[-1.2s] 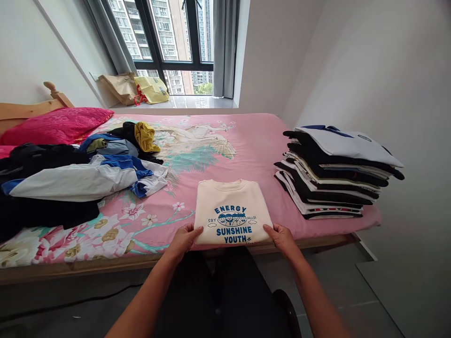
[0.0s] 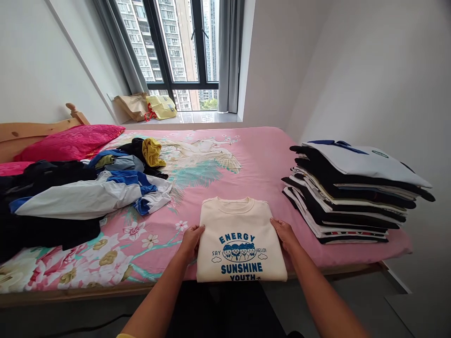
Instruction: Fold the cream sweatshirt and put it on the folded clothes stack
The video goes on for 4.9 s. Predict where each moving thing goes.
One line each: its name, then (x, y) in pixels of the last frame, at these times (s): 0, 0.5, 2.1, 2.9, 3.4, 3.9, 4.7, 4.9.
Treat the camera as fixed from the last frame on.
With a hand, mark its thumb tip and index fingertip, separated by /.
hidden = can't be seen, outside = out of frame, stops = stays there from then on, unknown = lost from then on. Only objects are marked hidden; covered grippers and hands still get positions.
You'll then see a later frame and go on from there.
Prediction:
left hand: (209, 222)/(207, 228) (215, 223)/(216, 215) (201, 282)/(203, 284) (201, 231)/(201, 245) unknown
right hand: (268, 217)/(268, 221) (264, 216)/(263, 209) (275, 273)/(275, 271) (269, 227)/(270, 231) (268, 200)/(264, 203) (265, 201)/(265, 204) (266, 207)/(266, 209) (269, 213)/(268, 216)

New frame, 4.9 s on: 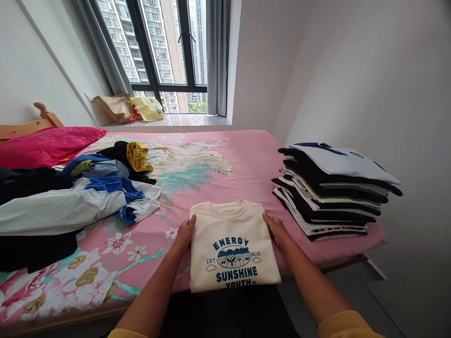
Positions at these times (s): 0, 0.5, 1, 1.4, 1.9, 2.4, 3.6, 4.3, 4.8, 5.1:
cream sweatshirt with blue print: (233, 246) (233, 248) (233, 250) (228, 249) (300, 167) (350, 140) (350, 143) (361, 141) (347, 152) (346, 157)
left hand: (200, 219)/(199, 226) (200, 271)/(198, 268) (209, 245)/(210, 246) (206, 236)/(214, 240) (252, 158)/(251, 162) (326, 128)/(320, 131) (345, 151)/(324, 149) (341, 159)/(355, 151) (334, 159)/(319, 151) (329, 164)/(318, 159)
right hand: (262, 216)/(262, 219) (269, 270)/(271, 270) (261, 239)/(259, 240) (258, 231)/(252, 228) (354, 143)/(333, 138) (378, 136)/(373, 138) (377, 154)/(374, 157) (387, 122)/(377, 119) (342, 150)/(338, 146) (341, 155)/(338, 150)

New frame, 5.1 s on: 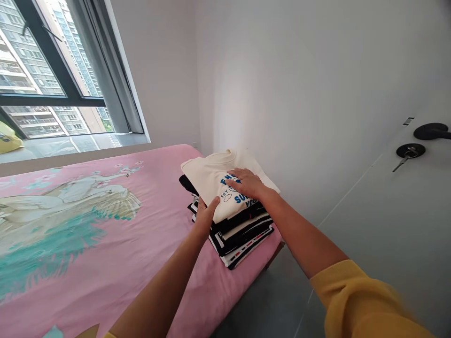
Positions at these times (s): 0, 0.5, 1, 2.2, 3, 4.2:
left hand: (217, 195)/(211, 188) (181, 228)/(184, 225) (216, 211)/(210, 190) (159, 321)/(155, 297) stops
right hand: (226, 182)/(228, 172) (225, 177)/(229, 169) (227, 156)/(226, 156) (213, 181)/(221, 166) (210, 184)/(217, 172) (248, 196)/(248, 181)

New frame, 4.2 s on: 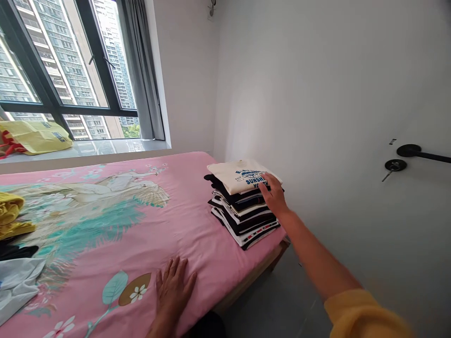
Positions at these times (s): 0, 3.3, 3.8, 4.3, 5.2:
right hand: (263, 186)/(262, 178) (252, 176)/(255, 172) (303, 188)/(305, 180) (263, 217)/(271, 218) (232, 289)/(231, 277)

